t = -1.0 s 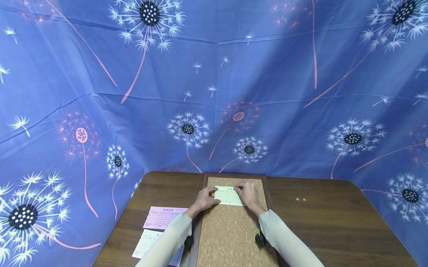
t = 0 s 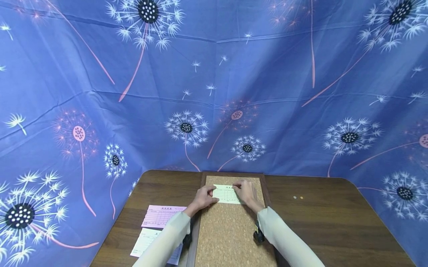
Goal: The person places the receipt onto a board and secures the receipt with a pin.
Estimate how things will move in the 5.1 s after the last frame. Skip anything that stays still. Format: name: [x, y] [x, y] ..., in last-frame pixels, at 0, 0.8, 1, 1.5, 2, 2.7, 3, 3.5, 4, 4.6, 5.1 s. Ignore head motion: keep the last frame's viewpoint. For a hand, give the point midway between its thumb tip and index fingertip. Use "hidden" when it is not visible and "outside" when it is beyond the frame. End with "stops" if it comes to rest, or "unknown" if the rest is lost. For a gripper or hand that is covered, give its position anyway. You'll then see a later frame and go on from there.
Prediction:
right hand: [237, 187] [238, 188] [238, 188] [237, 188] [237, 188] [241, 196] [243, 201] [261, 208] [271, 216] [276, 220] [276, 220]

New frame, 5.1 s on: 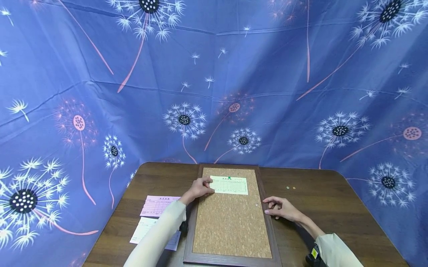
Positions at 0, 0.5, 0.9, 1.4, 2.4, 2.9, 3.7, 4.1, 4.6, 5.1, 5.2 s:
left hand: [217, 188] [215, 186] [203, 185] [174, 189] [149, 201] [150, 204] [151, 205] [149, 205] stops

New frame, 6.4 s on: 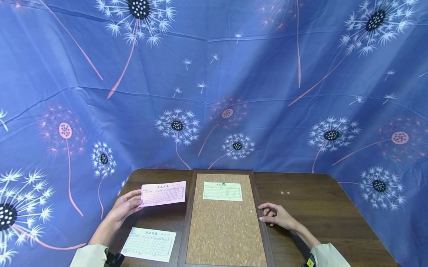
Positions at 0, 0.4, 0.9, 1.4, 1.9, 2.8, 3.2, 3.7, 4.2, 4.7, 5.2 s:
pink receipt: [163, 194] [169, 190] [175, 188] [179, 188] [180, 189] [186, 187] [198, 186] [206, 187] [212, 190] [215, 194] [217, 197]
left hand: [144, 198] [149, 192] [155, 189] [159, 189] [161, 189] [166, 187] [177, 186] [184, 187] [190, 189] [193, 193] [197, 197]
right hand: [265, 216] [265, 216] [264, 216] [265, 216] [265, 216] [265, 216] [265, 216] [264, 213] [247, 195] [241, 195] [243, 196]

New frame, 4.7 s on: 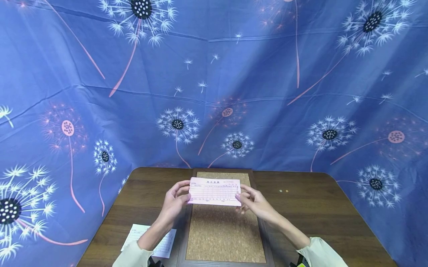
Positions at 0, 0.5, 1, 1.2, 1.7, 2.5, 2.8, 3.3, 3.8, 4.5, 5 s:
pink receipt: [215, 191] [217, 194] [220, 200] [221, 205] [223, 209] stops
left hand: [193, 191] [197, 194] [201, 199] [203, 204] [206, 209] [208, 209] stops
right hand: [240, 192] [243, 193] [244, 198] [244, 202] [244, 207] [246, 207] [246, 207] [246, 208] [246, 209] [246, 213] [255, 211]

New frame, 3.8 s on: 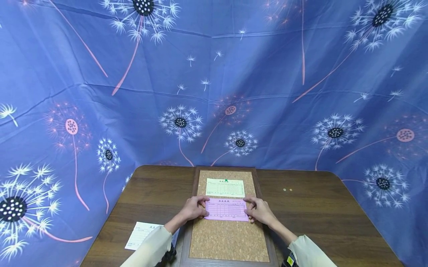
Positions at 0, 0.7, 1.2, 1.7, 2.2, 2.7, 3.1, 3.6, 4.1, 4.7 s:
right hand: [249, 208] [249, 212] [258, 210] [267, 213] [278, 211] [292, 202] [291, 191] [290, 191] [289, 191] [286, 196]

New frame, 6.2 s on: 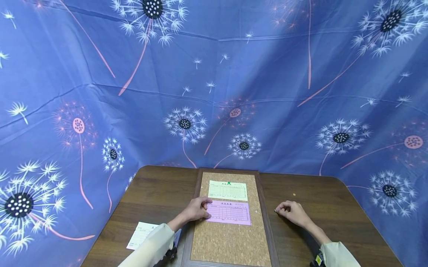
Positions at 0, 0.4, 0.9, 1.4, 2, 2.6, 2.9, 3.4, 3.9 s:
pale mint push pin: [276, 211] [277, 212] [275, 211] [273, 206] [266, 202] [258, 202] [251, 201] [241, 202] [235, 202]
right hand: [283, 213] [285, 215] [283, 214] [280, 208] [272, 205] [264, 204] [257, 205] [245, 205] [239, 205]

